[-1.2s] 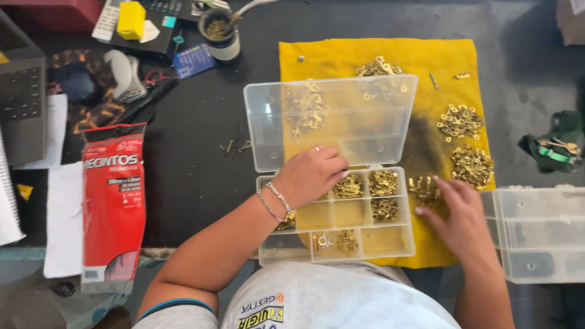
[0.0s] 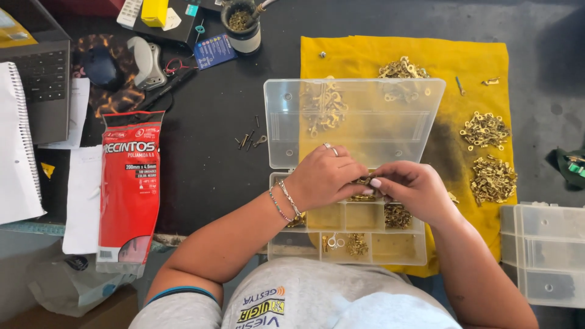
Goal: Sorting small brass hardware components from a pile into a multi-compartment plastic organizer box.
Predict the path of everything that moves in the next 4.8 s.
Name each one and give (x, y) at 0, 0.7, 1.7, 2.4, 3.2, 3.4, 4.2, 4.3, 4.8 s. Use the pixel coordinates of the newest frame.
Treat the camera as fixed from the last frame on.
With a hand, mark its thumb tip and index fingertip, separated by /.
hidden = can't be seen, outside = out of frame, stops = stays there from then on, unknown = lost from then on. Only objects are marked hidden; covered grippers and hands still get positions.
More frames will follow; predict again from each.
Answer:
left hand: (367, 189)/(365, 173) (365, 190)/(352, 186) (368, 185)/(357, 180) (365, 176)/(371, 167) (366, 184)/(361, 181) (365, 190)/(357, 186) (368, 189)/(346, 187) stops
right hand: (376, 184)/(377, 177) (376, 182)/(378, 172) (370, 186)/(377, 176) (380, 180)/(379, 172) (381, 184)/(380, 181) (384, 184)/(382, 183) (451, 209)/(456, 197) (454, 205)/(454, 199) (460, 207)/(458, 204)

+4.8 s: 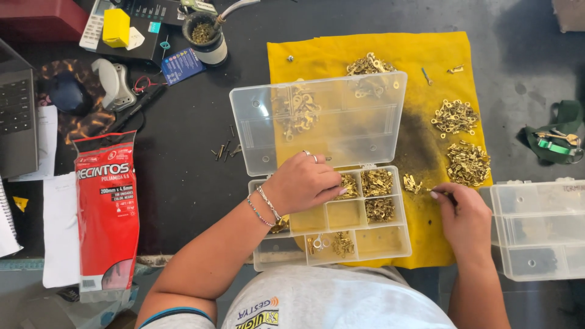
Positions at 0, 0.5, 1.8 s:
small brass terminal: (430, 190) (354, 184) hidden
left hand: (344, 187)/(324, 188) (347, 194)/(339, 179) (342, 184)/(331, 183)
right hand: (439, 195)/(438, 192) (360, 182)/(359, 181) (427, 164)/(430, 156)

